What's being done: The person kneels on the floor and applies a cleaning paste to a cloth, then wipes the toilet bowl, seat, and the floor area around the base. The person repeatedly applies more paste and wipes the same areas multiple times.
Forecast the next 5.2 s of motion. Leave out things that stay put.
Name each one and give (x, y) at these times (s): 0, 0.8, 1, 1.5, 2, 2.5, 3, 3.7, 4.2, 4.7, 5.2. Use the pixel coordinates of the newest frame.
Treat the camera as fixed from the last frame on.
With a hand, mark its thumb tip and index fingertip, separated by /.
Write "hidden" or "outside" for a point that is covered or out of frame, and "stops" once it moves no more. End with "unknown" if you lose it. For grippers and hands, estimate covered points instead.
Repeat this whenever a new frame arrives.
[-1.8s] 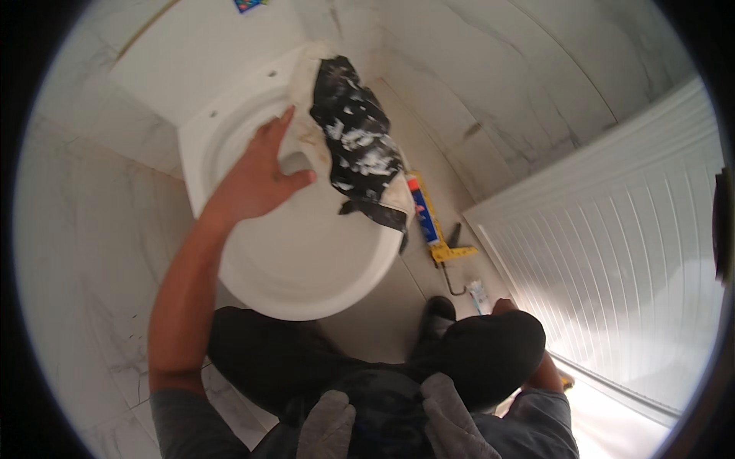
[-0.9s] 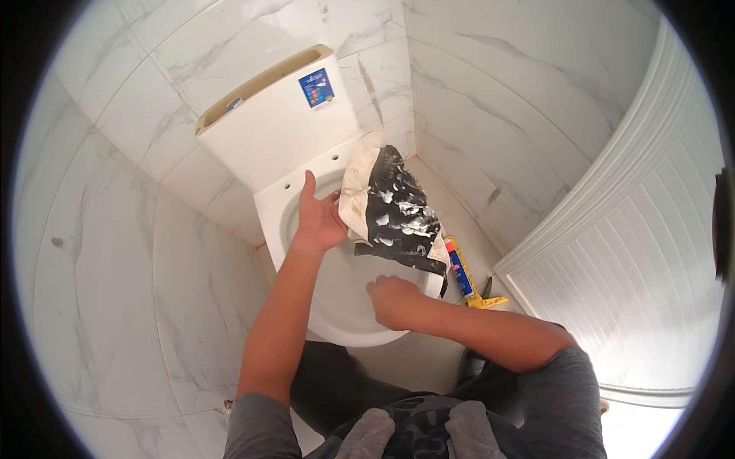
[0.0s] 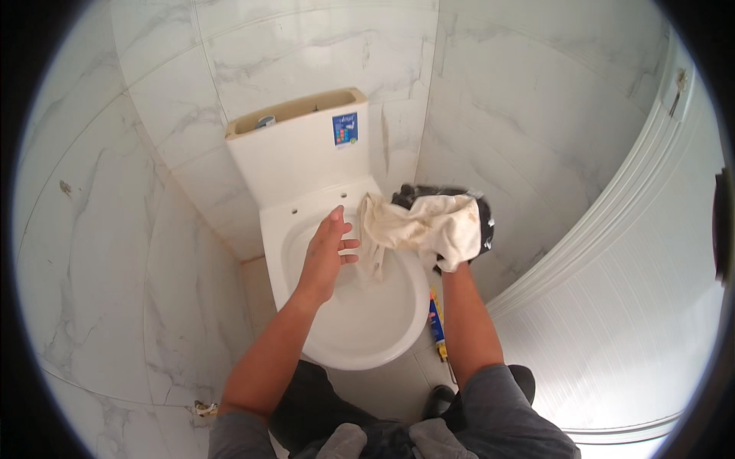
cream and black cloth: (431, 226) (411, 220) (418, 207) (427, 217) (422, 214) (430, 218) (421, 254) (429, 256) (430, 254) (431, 255) (423, 258)
left hand: (335, 213)/(337, 209) (434, 244)/(423, 238) (425, 219)/(421, 228) (335, 210)/(382, 218) (452, 237)/(423, 207) (230, 201)/(244, 204) (299, 284)/(294, 267) (304, 273)/(303, 258) (308, 286)/(308, 270) (309, 296)/(311, 286) (239, 269)/(239, 268)
right hand: (416, 216)/(419, 203) (389, 213)/(395, 189) (391, 204)/(397, 184) (414, 183)/(410, 172) (403, 186)/(402, 178) (422, 187)/(420, 184) (440, 228)/(441, 223) (450, 229)/(454, 223) (442, 227)/(455, 218) (444, 227)/(459, 217) (441, 226)/(440, 222)

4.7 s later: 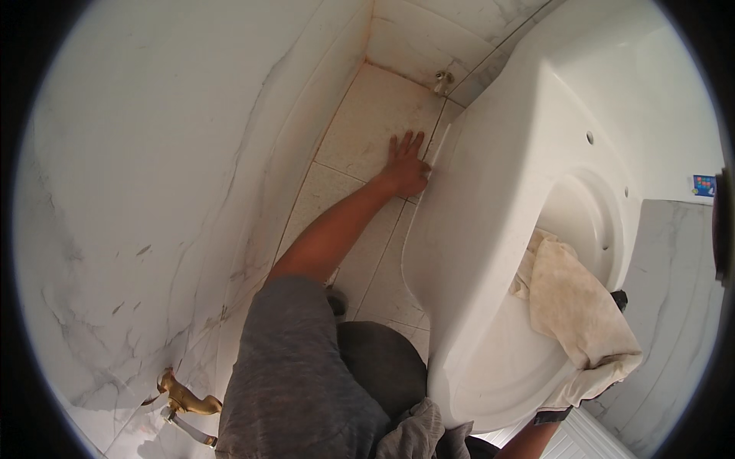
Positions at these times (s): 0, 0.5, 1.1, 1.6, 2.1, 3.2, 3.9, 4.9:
cream and black cloth: (580, 316) (583, 320) (580, 326) (572, 306) stops
white, blue and pink paste tube: (475, 403) (475, 403) hidden hidden (470, 401) (605, 419) (596, 401) (595, 397)
left hand: (421, 179)/(429, 166) (391, 89)/(384, 80) (586, 178)/(510, 72) (380, 200)/(359, 117) outside/(618, 395) (597, 427)/(640, 418) (589, 405)/(619, 391) (604, 385)/(622, 335)
right hand: (630, 359)/(631, 343) (627, 345)/(623, 322) (552, 337)/(578, 318) (473, 365)/(471, 355) (441, 403)/(466, 404) (572, 413)/(608, 391) (568, 399)/(605, 389) (570, 404)/(603, 390)

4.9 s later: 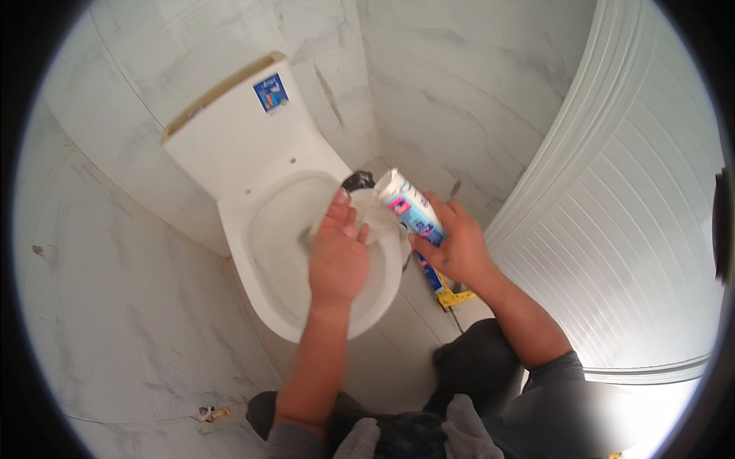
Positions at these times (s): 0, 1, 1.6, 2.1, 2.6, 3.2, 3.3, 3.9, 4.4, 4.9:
white, blue and pink paste tube: (413, 212) (482, 338) (482, 338) (482, 338) (482, 338) (482, 338) (482, 338) hidden hidden hidden
left hand: (337, 224)/(336, 194) (273, 295)/(268, 285) (307, 284)/(292, 266) (306, 279)/(293, 258) (309, 289)/(300, 266) (274, 315)/(270, 301) (260, 306)/(253, 290) (250, 271)/(253, 260) (283, 239)/(284, 225) (294, 226)/(296, 225)
right hand: (422, 240)/(429, 196) (519, 318)/(520, 312) (421, 265)/(444, 217) (416, 274)/(428, 234) (418, 274)/(434, 232) (434, 198)/(441, 165) (425, 172)/(432, 143) (408, 232)/(437, 206) (451, 229)/(466, 199) (425, 220)/(455, 196)

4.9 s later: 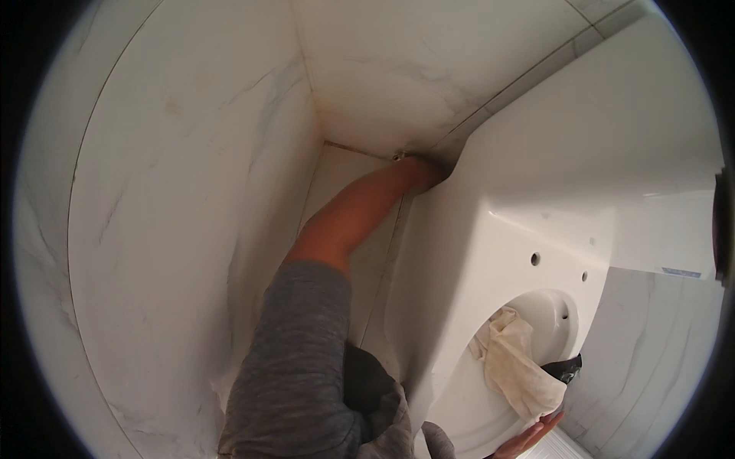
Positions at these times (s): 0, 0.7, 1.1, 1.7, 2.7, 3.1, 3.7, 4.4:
left hand: (435, 186)/(436, 182) (420, 193)/(428, 187) (417, 194)/(425, 188) (416, 193)/(422, 192) (420, 191)/(423, 184) (430, 193)/(429, 186) (436, 184)/(433, 176) (385, 201)/(385, 191)

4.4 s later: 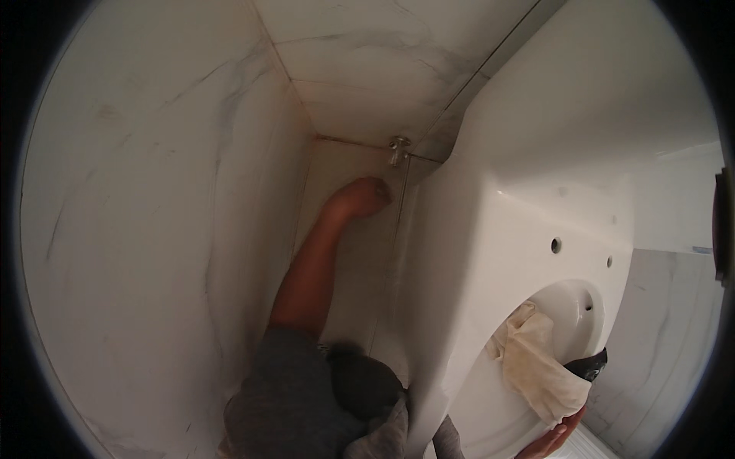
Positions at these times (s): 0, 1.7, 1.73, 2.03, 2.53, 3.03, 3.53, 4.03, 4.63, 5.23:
left hand: (388, 193)/(388, 183) (447, 175)/(447, 175) (447, 175)/(447, 175) (446, 170)/(447, 172) (437, 169)/(438, 163) (428, 172)/(429, 165) (431, 170)/(431, 162) (449, 167)/(452, 169) (439, 171)/(436, 166) (426, 175)/(428, 164)
right hand: (567, 428)/(584, 404) (572, 449)/(584, 416) (572, 447)/(584, 417) (573, 451)/(585, 416) (577, 452)/(586, 415) stops

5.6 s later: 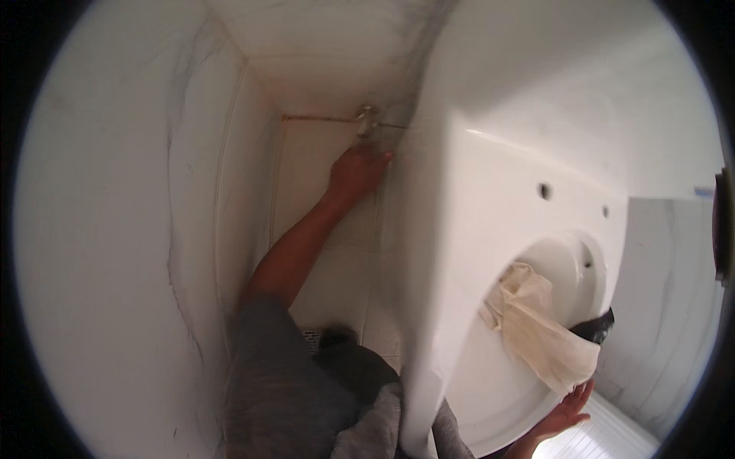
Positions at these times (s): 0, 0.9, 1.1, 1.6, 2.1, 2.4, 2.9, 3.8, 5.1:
cream and black cloth: (548, 333) (562, 343) (574, 357) (556, 319) (577, 366) (575, 366) (599, 355) (602, 344) (606, 348)
left hand: (387, 153)/(375, 147) (645, 361)/(651, 319) (564, 391)/(602, 354) (568, 376)/(622, 368) (635, 406)/(683, 367) (590, 403)/(653, 343) (619, 331)/(676, 283) (643, 382)/(631, 367) (587, 446)/(631, 402)
right hand: (590, 419)/(592, 377) (562, 337)/(524, 339) (532, 346)/(506, 345) (512, 308)/(492, 294) (569, 352)/(580, 335) (587, 354)/(595, 353) (605, 343)/(614, 316) (613, 337)/(623, 318) (629, 339)/(630, 320)

